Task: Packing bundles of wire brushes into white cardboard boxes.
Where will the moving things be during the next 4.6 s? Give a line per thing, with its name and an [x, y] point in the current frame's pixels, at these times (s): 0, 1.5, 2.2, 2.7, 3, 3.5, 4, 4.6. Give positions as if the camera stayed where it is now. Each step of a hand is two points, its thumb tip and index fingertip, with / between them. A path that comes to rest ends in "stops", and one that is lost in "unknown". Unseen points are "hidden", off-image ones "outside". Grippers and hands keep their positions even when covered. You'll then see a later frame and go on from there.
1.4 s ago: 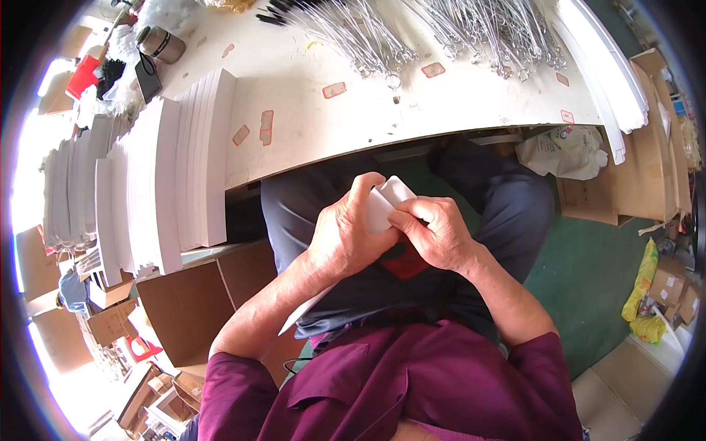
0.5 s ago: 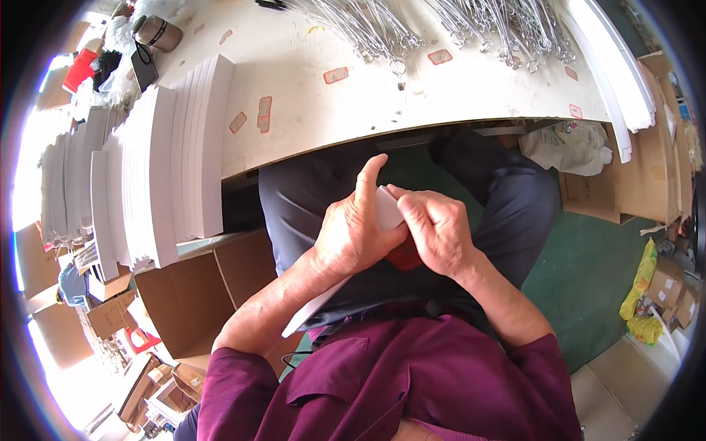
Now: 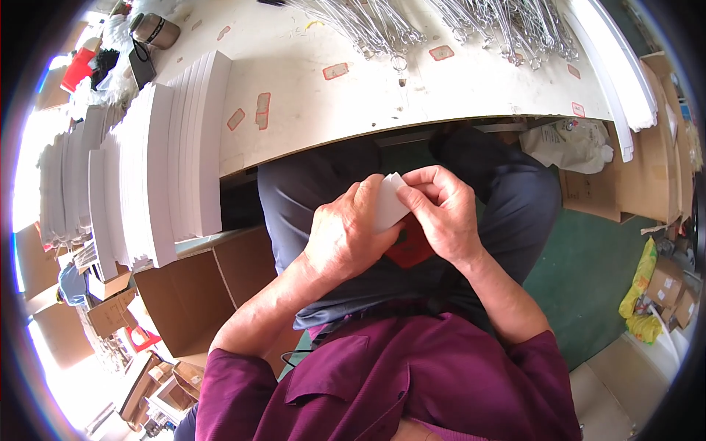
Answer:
long white cardboard box: [351, 243] [344, 231] [347, 222] [249, 124] [247, 107] stops
bundle of black-bristled wire brushes: hidden hidden hidden hidden hidden hidden [354, 7] outside
left hand: [395, 220]/[382, 170] [391, 219]/[382, 169] [377, 230]/[359, 174] [262, 62]/[226, 71] [318, 52]/[289, 41] [386, 70]/[379, 68] [363, 50]/[362, 48] [354, 14]/[363, 5]
right hand: [400, 189]/[403, 183] [383, 213]/[400, 164] [408, 162]/[405, 142] [416, 87]/[423, 69] [403, 76]/[407, 58] [398, 67]/[406, 66] [386, 51]/[382, 47] [378, 3]/outside

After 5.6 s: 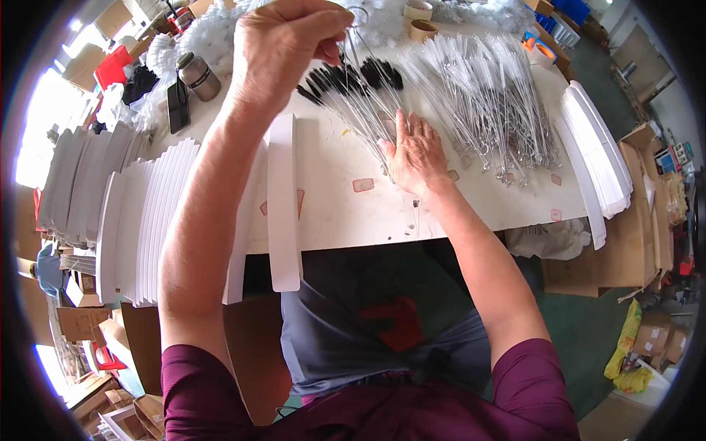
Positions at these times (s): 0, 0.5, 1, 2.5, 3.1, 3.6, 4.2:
bundle of black-bristled wire brushes: [370, 75] [329, 20] [320, 151] [523, 256] [534, 182] [524, 174] [486, 137]
left hand: [340, 15]/[345, 18] outside outside [478, 363]/[478, 365] [478, 207]/[473, 199] [476, 163]/[468, 161] [502, 100]/[490, 100]
right hand: [383, 139]/[405, 109] [384, 138]/[404, 111] [390, 131]/[412, 108] [540, 250]/[502, 243] [531, 188]/[515, 186] [518, 184]/[502, 186] [481, 135]/[463, 139]

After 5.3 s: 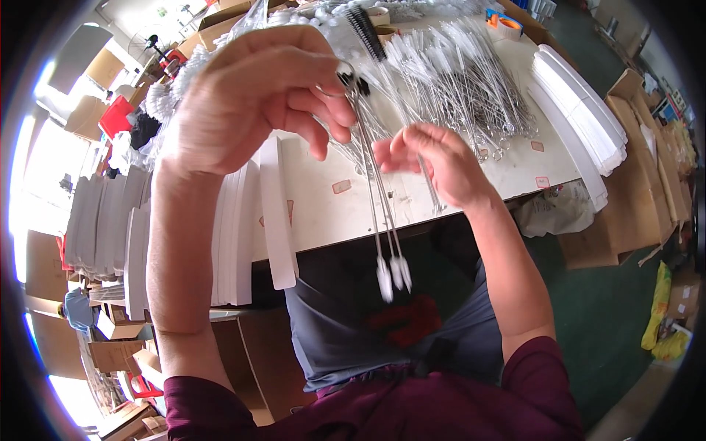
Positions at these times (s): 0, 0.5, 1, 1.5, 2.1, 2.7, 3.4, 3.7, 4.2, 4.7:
long white cardboard box: [276, 212] [276, 212] [276, 212] [276, 212] [278, 206] [267, 186] [257, 208] [256, 206] [304, 226] [324, 267]
bundle of black-bristled wire brushes: [399, 108] [384, 211] [390, 226] [400, 234] [404, 243] [370, 293] [368, 273] [369, 271] hidden hidden
bundle of white-bristled wire brushes: [375, 193] [391, 243] [390, 239] [405, 244] [409, 252] [380, 301] [383, 284] [383, 281] hidden hidden
left hand: [317, 53]/[323, 79] [338, 156]/[334, 163] [328, 161]/[324, 169] [332, 227]/[324, 208] [278, 225]/[273, 217] [280, 196]/[289, 176] [281, 213]/[301, 203] [280, 212]/[300, 204] [340, 241]/[360, 234] [378, 317]/[374, 285]
right hand: [409, 129]/[395, 151] [403, 237]/[381, 249] [407, 255]/[392, 263] [413, 259]/[404, 269] [419, 264]/[411, 277] [404, 311]/[404, 329] [403, 296]/[404, 310] [404, 292]/[406, 302] [373, 263]/[370, 258] [391, 283]/[411, 288]

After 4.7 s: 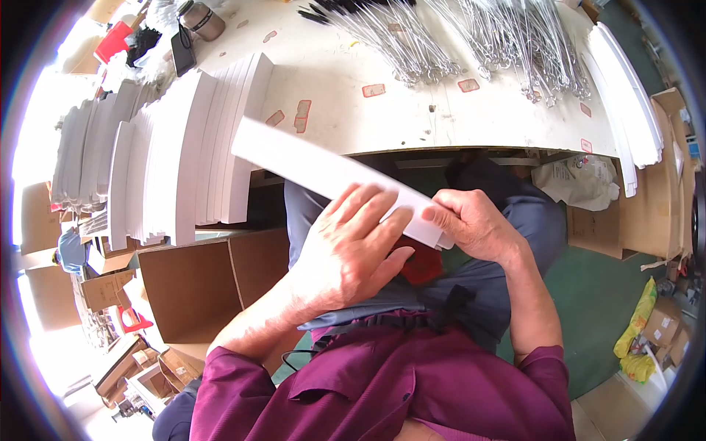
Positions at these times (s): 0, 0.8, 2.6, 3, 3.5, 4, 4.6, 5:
long white cardboard box: [344, 180] [367, 247] [356, 244] [357, 245] [368, 243] [366, 242] [366, 248] [364, 251]
left hand: [400, 249]/[405, 209] [392, 246]/[388, 223] [399, 247]/[387, 216] [395, 245]/[389, 216] [399, 240]/[386, 212] [403, 243]/[398, 193] [401, 245]/[398, 204] [396, 243]/[399, 207]
right hand: [421, 210]/[438, 221] [466, 188]/[481, 203] [423, 209]/[429, 200] [418, 214]/[422, 206] [404, 234]/[410, 204] [425, 226]/[410, 212] [419, 224]/[408, 219] [414, 221]/[408, 215]

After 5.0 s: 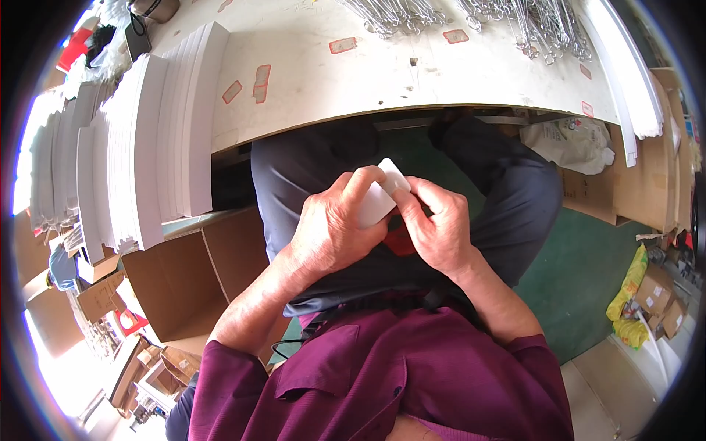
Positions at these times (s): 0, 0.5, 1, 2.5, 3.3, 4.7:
long white cardboard box: [340, 240] [340, 244] [341, 245] [337, 233] [112, 185] hidden
left hand: [380, 217]/[380, 176] [384, 217]/[365, 164] [385, 218]/[369, 162] [383, 211]/[366, 181] [117, 191]/[109, 183] [303, 85]/[295, 64]
right hand: [398, 192]/[392, 184] [388, 197]/[381, 180] [376, 188]/[382, 182] [380, 202]/[377, 170] [408, 100]/[406, 92] [597, 121]/[609, 117]

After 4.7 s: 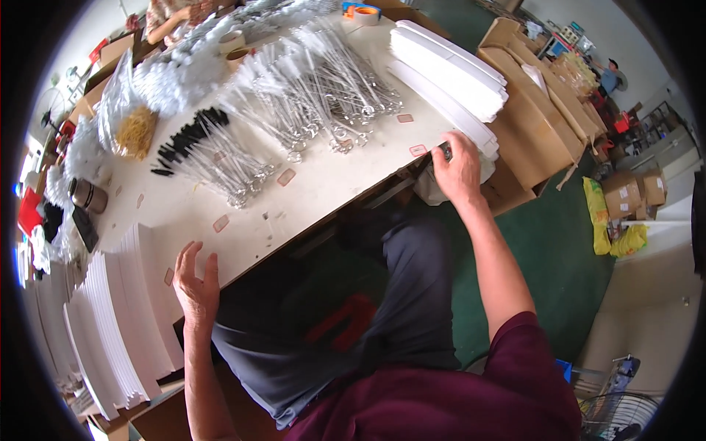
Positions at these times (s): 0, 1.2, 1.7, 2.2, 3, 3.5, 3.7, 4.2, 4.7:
flat white cardboard box blank: [439, 101] [437, 97] [435, 93] [268, 228] [241, 267] [241, 271] [240, 271] [242, 273] [251, 262]
left hand: [211, 258]/[199, 244] [210, 259]/[202, 248] [210, 259]/[202, 247] [288, 270]/[269, 227] [285, 260]/[277, 227] [281, 271]/[272, 233] [279, 270]/[272, 234] [283, 268]/[275, 235] [276, 268]/[264, 236]
right hand: [437, 148]/[446, 134] [464, 145]/[480, 126] [456, 133]/[472, 124] [349, 244]/[333, 202] [323, 252]/[324, 220] [310, 249]/[315, 243] [311, 242]/[309, 242] [317, 238]/[321, 225] [318, 251]/[300, 215]

